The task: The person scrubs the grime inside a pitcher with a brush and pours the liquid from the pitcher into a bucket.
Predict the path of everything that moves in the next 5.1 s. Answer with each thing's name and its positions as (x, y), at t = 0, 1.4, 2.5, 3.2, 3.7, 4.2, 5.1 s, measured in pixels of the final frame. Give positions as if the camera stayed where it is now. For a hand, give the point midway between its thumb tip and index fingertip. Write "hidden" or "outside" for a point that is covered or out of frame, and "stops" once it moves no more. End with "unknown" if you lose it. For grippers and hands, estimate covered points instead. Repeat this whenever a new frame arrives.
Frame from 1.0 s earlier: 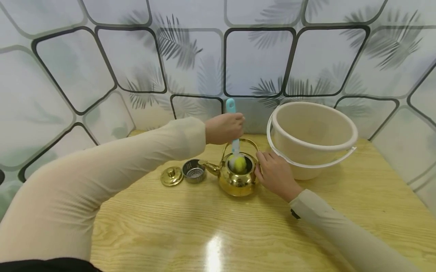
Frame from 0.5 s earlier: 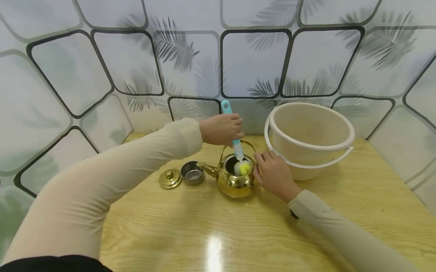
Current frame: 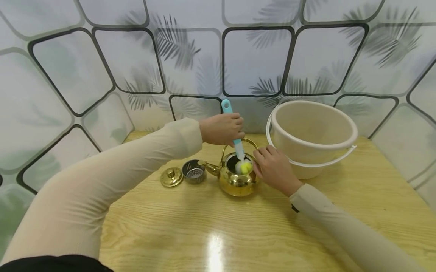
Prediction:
left hand: (235, 141) (230, 136) (228, 144) (233, 145) (231, 142) stops

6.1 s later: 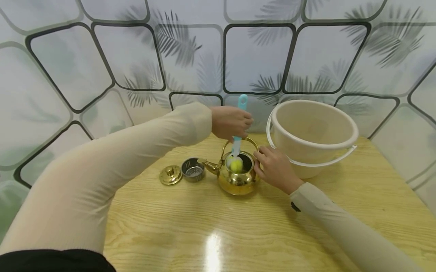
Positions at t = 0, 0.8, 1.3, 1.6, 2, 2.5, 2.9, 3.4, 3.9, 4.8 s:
blue-handled sponge brush: (238, 140) (239, 141) (239, 140) (240, 141) (241, 141) (241, 142) (243, 142) (240, 143) (236, 141) (227, 149)
left hand: (238, 139) (243, 132) (242, 135) (243, 139) (244, 142) (244, 143) (244, 140) (242, 136) (234, 137) (221, 144)

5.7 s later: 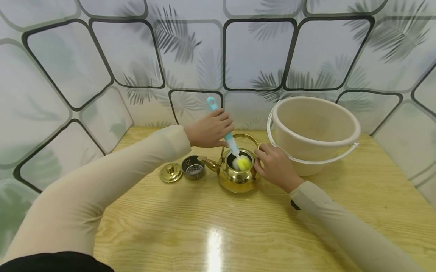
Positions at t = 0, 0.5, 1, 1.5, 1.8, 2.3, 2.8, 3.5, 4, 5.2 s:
blue-handled sponge brush: (230, 140) (241, 138) (246, 141) (242, 140) (241, 142) (235, 140) (232, 140) stops
left hand: (229, 138) (244, 139) (250, 139) (247, 137) (244, 134) (235, 133) (229, 134) (226, 137) (229, 139) (234, 140)

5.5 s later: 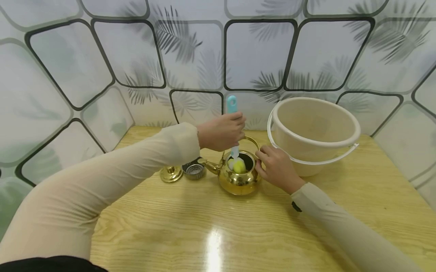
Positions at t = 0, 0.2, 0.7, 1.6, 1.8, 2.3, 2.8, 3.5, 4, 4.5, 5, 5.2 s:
blue-handled sponge brush: (234, 144) (234, 141) (228, 142) (225, 149) (225, 149) (226, 147) (232, 143) (236, 140) (239, 140) (243, 141) stops
left hand: (236, 138) (234, 136) (224, 138) (220, 146) (220, 145) (222, 143) (231, 140) (237, 139) (241, 140) (244, 139) (244, 138) (244, 135)

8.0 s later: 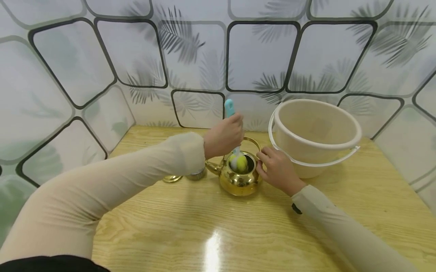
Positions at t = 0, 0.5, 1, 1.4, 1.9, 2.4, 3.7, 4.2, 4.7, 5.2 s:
blue-handled sponge brush: (235, 143) (232, 147) (226, 151) (225, 149) (220, 142) (216, 140) (211, 136) (205, 132) (194, 139) (190, 140)
left hand: (235, 138) (231, 144) (222, 149) (221, 147) (216, 139) (209, 138) (204, 137) (196, 132) (186, 139) (182, 140)

